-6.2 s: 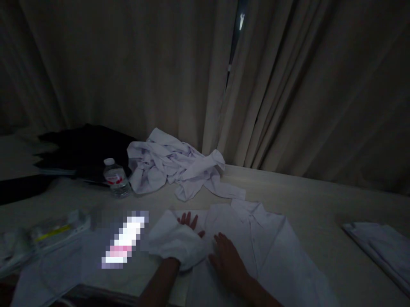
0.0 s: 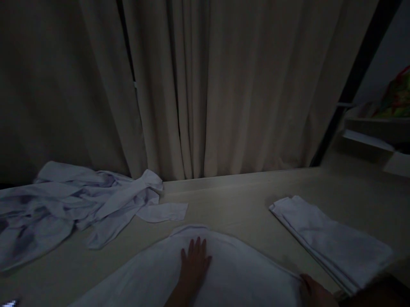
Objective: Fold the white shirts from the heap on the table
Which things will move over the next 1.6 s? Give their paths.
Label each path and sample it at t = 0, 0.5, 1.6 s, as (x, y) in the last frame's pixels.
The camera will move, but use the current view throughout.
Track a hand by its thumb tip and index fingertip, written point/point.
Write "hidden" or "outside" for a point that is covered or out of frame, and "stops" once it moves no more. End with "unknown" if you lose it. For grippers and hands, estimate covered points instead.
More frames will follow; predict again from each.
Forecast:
white long-sleeved shirt: (208, 275) (193, 274) (197, 268)
left hand: (205, 259)/(204, 243) (201, 252)/(191, 234) (234, 267)/(220, 238)

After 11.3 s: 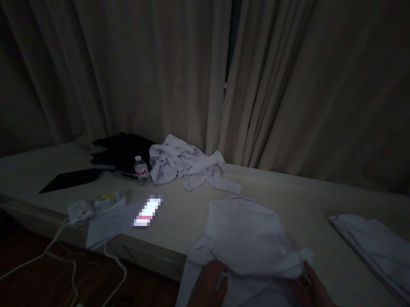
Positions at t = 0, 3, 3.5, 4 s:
white long-sleeved shirt: (245, 252) (237, 231) (237, 228) (242, 221)
left hand: (225, 279)/(228, 275) (209, 198)/(209, 202) (213, 196)/(210, 196) (227, 213)/(225, 205)

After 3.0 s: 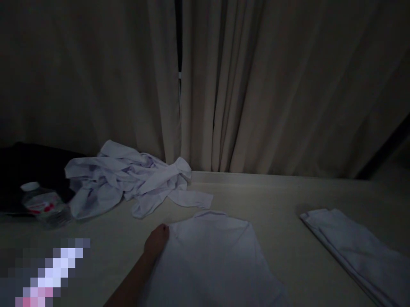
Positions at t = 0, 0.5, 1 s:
white long-sleeved shirt: (208, 264) (208, 262) (213, 252)
left hand: (168, 226)/(169, 232) (172, 223)/(170, 223) (192, 246)/(190, 233)

